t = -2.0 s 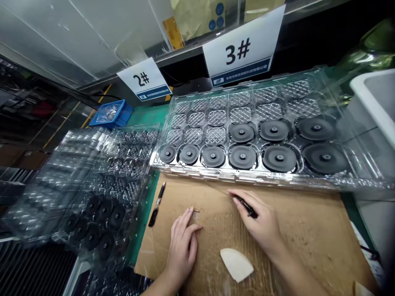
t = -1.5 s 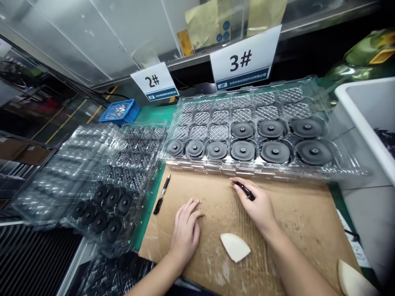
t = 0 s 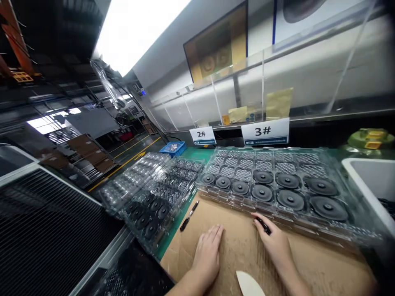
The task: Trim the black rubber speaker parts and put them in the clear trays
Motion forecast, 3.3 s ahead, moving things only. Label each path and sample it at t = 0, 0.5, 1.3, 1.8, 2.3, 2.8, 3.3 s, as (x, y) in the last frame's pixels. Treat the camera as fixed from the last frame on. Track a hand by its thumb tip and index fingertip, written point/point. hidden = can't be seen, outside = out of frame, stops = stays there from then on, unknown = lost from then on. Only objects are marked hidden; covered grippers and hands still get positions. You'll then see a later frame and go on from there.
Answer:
black rubber speaker disc: (263, 225) (263, 225) (262, 227) (256, 230) (257, 243) (259, 291) (194, 286)
left hand: (213, 250)/(223, 228) (215, 251)/(222, 233) (225, 247)/(224, 227) (226, 247)/(222, 225) (221, 243)/(215, 222) (216, 243)/(215, 224) (181, 292)/(201, 265)
right hand: (257, 221)/(253, 215) (256, 221)/(251, 215) (254, 223)/(251, 216) (249, 229)/(250, 215) (256, 247)/(258, 226) outside/(262, 270) outside/(205, 262)

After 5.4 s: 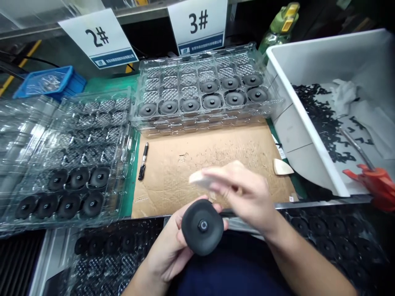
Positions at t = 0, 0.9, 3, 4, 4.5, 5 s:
black rubber speaker disc: (202, 227) (181, 209) hidden (168, 212) (171, 213) (171, 210)
white wedge sponge: (202, 180) (161, 225) (163, 237) (171, 191) (212, 184) (143, 233)
left hand: (203, 230)/(210, 203) (182, 226)/(183, 196) unknown
right hand: (216, 195)/(199, 188) (185, 243)/(166, 226) (185, 248)/(164, 239) (188, 200)/(173, 186) (213, 198)/(206, 174) (174, 259)/(150, 236)

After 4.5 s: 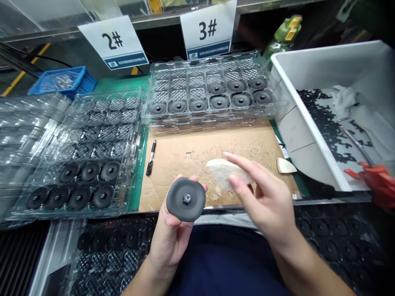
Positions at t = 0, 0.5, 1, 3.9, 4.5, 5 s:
black rubber speaker disc: (186, 199) (185, 197) (188, 212) hidden (180, 199) (191, 206)
white wedge sponge: (225, 173) (163, 209) (220, 177) (193, 183) (181, 220) (195, 186)
left hand: (174, 215)/(181, 181) (172, 218)/(183, 185) (169, 222)/(189, 187) unknown
right hand: (225, 186)/(218, 164) (196, 233)/(174, 212) (227, 184)/(215, 171) (206, 191)/(187, 186) (184, 227)/(166, 212) (214, 206)/(194, 189)

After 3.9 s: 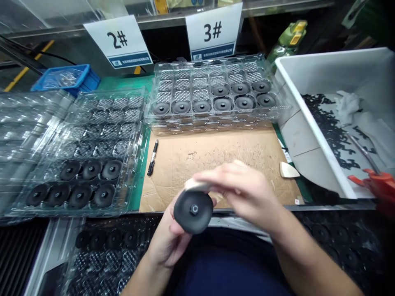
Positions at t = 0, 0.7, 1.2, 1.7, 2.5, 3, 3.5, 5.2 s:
black rubber speaker disc: hidden (183, 200) (195, 208) (196, 220) (199, 206) (203, 202) (196, 126) (200, 92)
white wedge sponge: (196, 185) (184, 223) (198, 189) (188, 182) (200, 178) stops
right hand: (210, 195)/(191, 189) (188, 231)/(170, 215) (219, 210)/(199, 193) (206, 188)/(187, 180) (218, 205)/(210, 187) (225, 182)/(220, 197) (205, 129)/(205, 140) (204, 136)/(204, 141)

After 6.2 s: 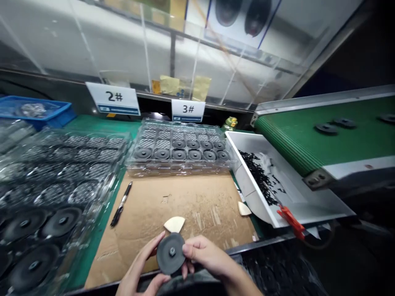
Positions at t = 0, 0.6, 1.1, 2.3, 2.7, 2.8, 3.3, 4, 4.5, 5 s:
white wedge sponge: (175, 224) (173, 226) (170, 229) (199, 249) (198, 235) (197, 250) (202, 217) (197, 192) (180, 214) (170, 250)
black rubber speaker disc: (171, 252) (130, 254) (140, 242) (193, 231) (206, 251) (212, 276) (210, 236) (183, 231) (176, 227) (173, 232)
left hand: (167, 266)/(160, 239) (115, 272)/(129, 236) (128, 248)/(139, 227) (197, 232)/(190, 214) (210, 242)/(219, 243) (212, 240)/(220, 244) (202, 236)/(209, 221) (170, 229)/(183, 219) (167, 230)/(170, 214) (175, 235)/(171, 216)
right hand: (182, 247)/(182, 267) (173, 236)/(171, 223) (171, 230)/(166, 221) (209, 233)/(201, 233) (217, 227)/(205, 231) (220, 231)/(209, 233) (208, 232)/(204, 219) (199, 194)/(197, 190) (192, 220)/(184, 209) (178, 238)/(166, 231)

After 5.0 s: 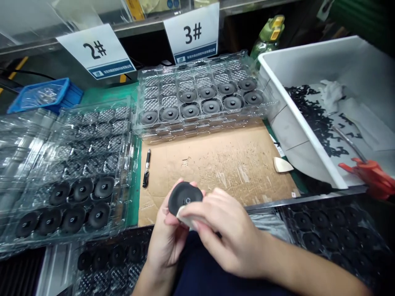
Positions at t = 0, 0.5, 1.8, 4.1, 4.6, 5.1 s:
white wedge sponge: (186, 216) (210, 190) (193, 195) (222, 188) (164, 215) (200, 199)
black rubber speaker disc: (185, 201) (198, 193) (198, 207) (198, 207) (174, 227) (204, 229)
left hand: (186, 206)/(183, 183) (192, 204)/(191, 176) (190, 205)/(194, 186) (188, 215)/(189, 187) (179, 232)/(179, 205) (191, 235)/(200, 202)
right hand: (188, 214)/(172, 206) (226, 212)/(210, 199) (202, 204)/(185, 192) (226, 192)/(216, 182) (189, 231)/(168, 208) (218, 206)/(197, 200)

